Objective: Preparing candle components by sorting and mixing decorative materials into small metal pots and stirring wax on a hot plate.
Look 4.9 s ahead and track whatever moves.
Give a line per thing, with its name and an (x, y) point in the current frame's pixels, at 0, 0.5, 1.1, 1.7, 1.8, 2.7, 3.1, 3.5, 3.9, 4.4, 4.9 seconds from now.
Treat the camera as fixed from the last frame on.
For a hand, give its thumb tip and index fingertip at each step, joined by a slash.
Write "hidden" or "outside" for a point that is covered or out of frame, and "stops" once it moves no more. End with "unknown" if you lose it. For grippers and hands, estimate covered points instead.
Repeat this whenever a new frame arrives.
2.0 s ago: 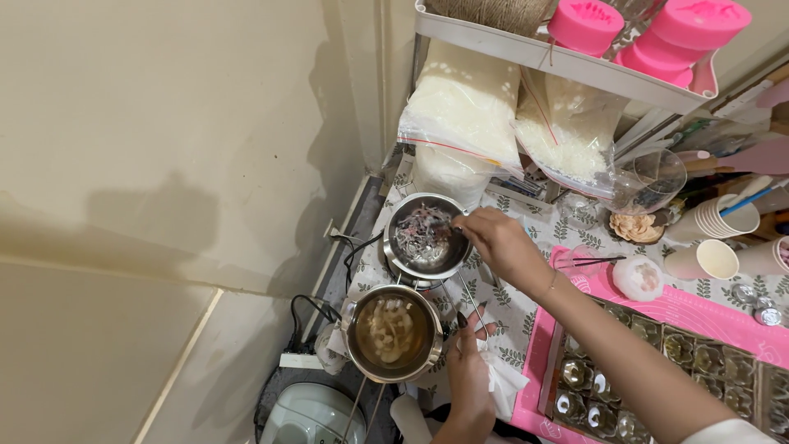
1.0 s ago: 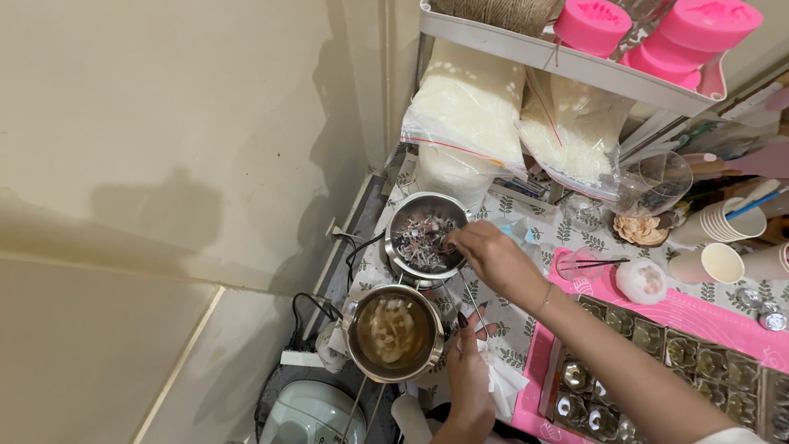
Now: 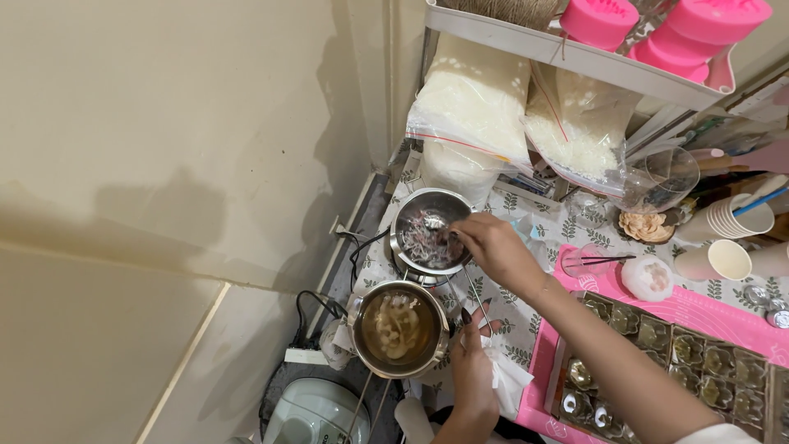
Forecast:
thin metal stirring spoon: (448, 236) (461, 224) (469, 228) (462, 227) (456, 233) (457, 252) (446, 243) (447, 233) (458, 250) (451, 249) (452, 231)
right hand: (462, 235)/(456, 224) (472, 230)/(468, 220) (486, 235)/(479, 224) (479, 235)/(472, 224) (473, 241)/(467, 229) (474, 256)/(467, 247) (462, 248)/(453, 235) (460, 243)/(453, 234) (475, 260)/(467, 249) (468, 258)/(458, 247) (470, 240)/(462, 229)

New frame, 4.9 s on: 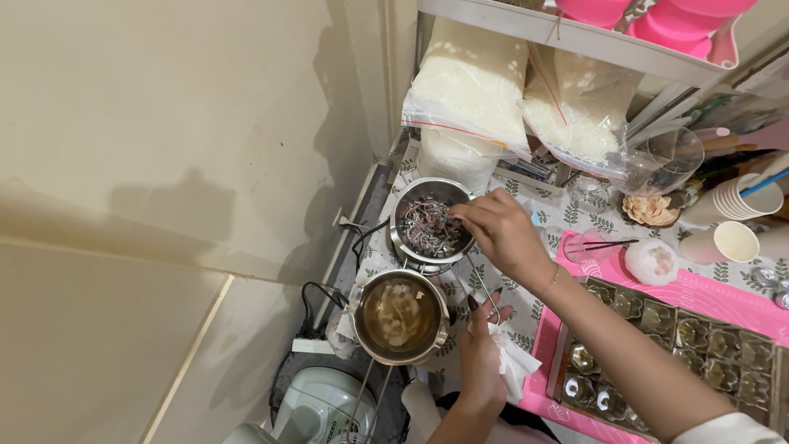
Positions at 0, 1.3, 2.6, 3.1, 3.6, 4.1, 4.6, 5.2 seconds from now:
steel pot of wick scraps: (434, 221) (431, 230) (215, 333) (203, 351) (229, 355) (291, 341) (351, 330) (379, 312)
steel pot of melting wax: (399, 316) (399, 316) (383, 304) (384, 306) (389, 297) (409, 231) (414, 218) (414, 221)
thin metal stirring spoon: (446, 217) (465, 259) hidden hidden hidden hidden hidden hidden
white paper tissue: (515, 364) (520, 369) outside outside outside hidden hidden hidden
left hand: (477, 310)/(496, 298) (480, 312)/(494, 311) outside outside outside outside (353, 430)/(384, 434) (371, 405)/(397, 416)
right hand: (464, 226)/(456, 215) (485, 266)/(480, 255) (349, 399)/(338, 380) (401, 384)/(388, 395) (453, 336)/(454, 360) (476, 266)/(476, 291) (480, 245)/(479, 271) (441, 318)/(436, 304)

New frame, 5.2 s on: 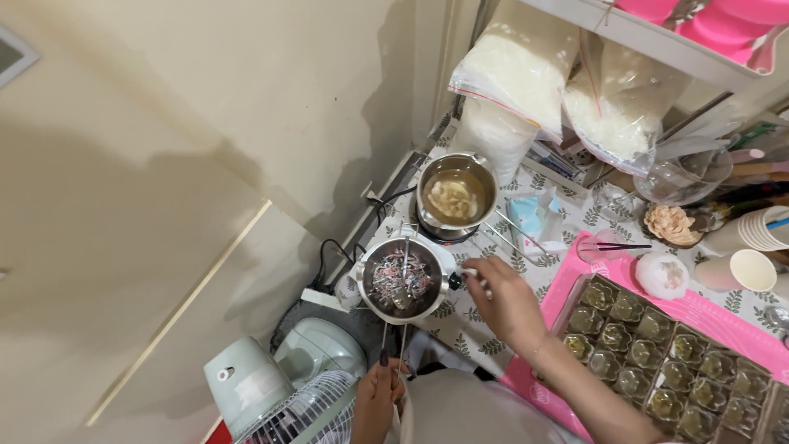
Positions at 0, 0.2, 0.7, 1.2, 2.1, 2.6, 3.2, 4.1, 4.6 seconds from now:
thin metal stirring spoon: hidden hidden hidden (400, 296) (412, 300) (419, 285) (421, 289) (418, 285) (415, 285)
left hand: (382, 360)/(404, 376) (384, 361)/(405, 376) (387, 358)/(410, 374) (394, 351)/(423, 366) (397, 360)/(420, 372) stops
right hand: (468, 280)/(465, 268) (424, 275)/(402, 263) (415, 276)/(414, 263) (413, 297)/(407, 290) (435, 305)/(423, 297) (442, 291)/(429, 281) (447, 302)/(433, 290) (442, 294)/(429, 282) (435, 295)/(423, 283)

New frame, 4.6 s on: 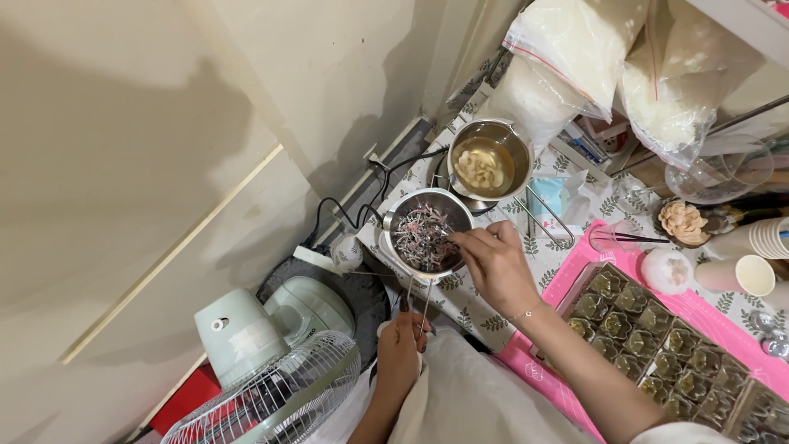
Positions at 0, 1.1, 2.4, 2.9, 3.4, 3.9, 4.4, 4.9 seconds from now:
thin metal stirring spoon: (444, 239) (446, 240) (427, 246) (446, 246) (455, 226) (443, 241) (449, 256) (417, 247)
right hand: (463, 252)/(453, 238) (471, 251)/(458, 237) (451, 257)/(437, 246) (466, 257)/(455, 245) (471, 241)/(459, 221) (466, 258)/(455, 242) (478, 267)/(464, 254) (437, 260)/(424, 244)

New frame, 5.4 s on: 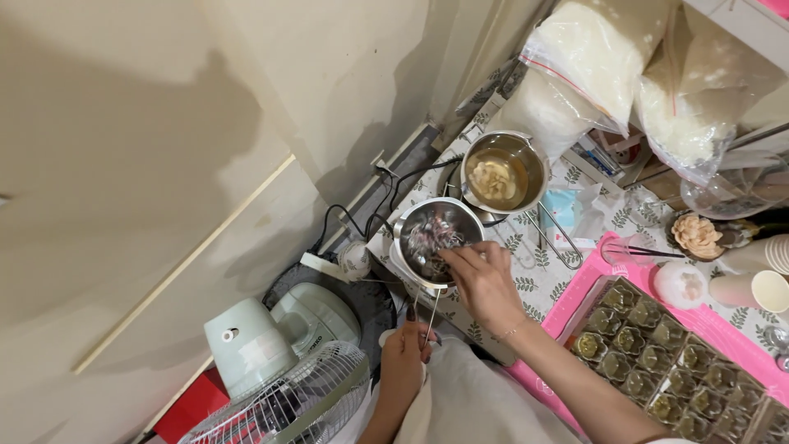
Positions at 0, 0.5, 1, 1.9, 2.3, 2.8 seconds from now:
thin metal stirring spoon: (435, 255) (472, 258) (493, 264) (551, 285) (550, 309) (579, 317)
white paper tissue: hidden hidden (380, 374) (505, 273) (508, 285) (515, 287)
left hand: (412, 323)/(432, 339) (409, 318)/(419, 324) (358, 309)/(351, 294) (450, 257)/(478, 221) (504, 283)/(506, 268) (517, 283)/(522, 277)
right hand: (453, 274)/(444, 251) (491, 287)/(483, 263) (516, 295)/(506, 268) (606, 308)/(575, 292) (605, 337)/(569, 318) (629, 357)/(602, 335)

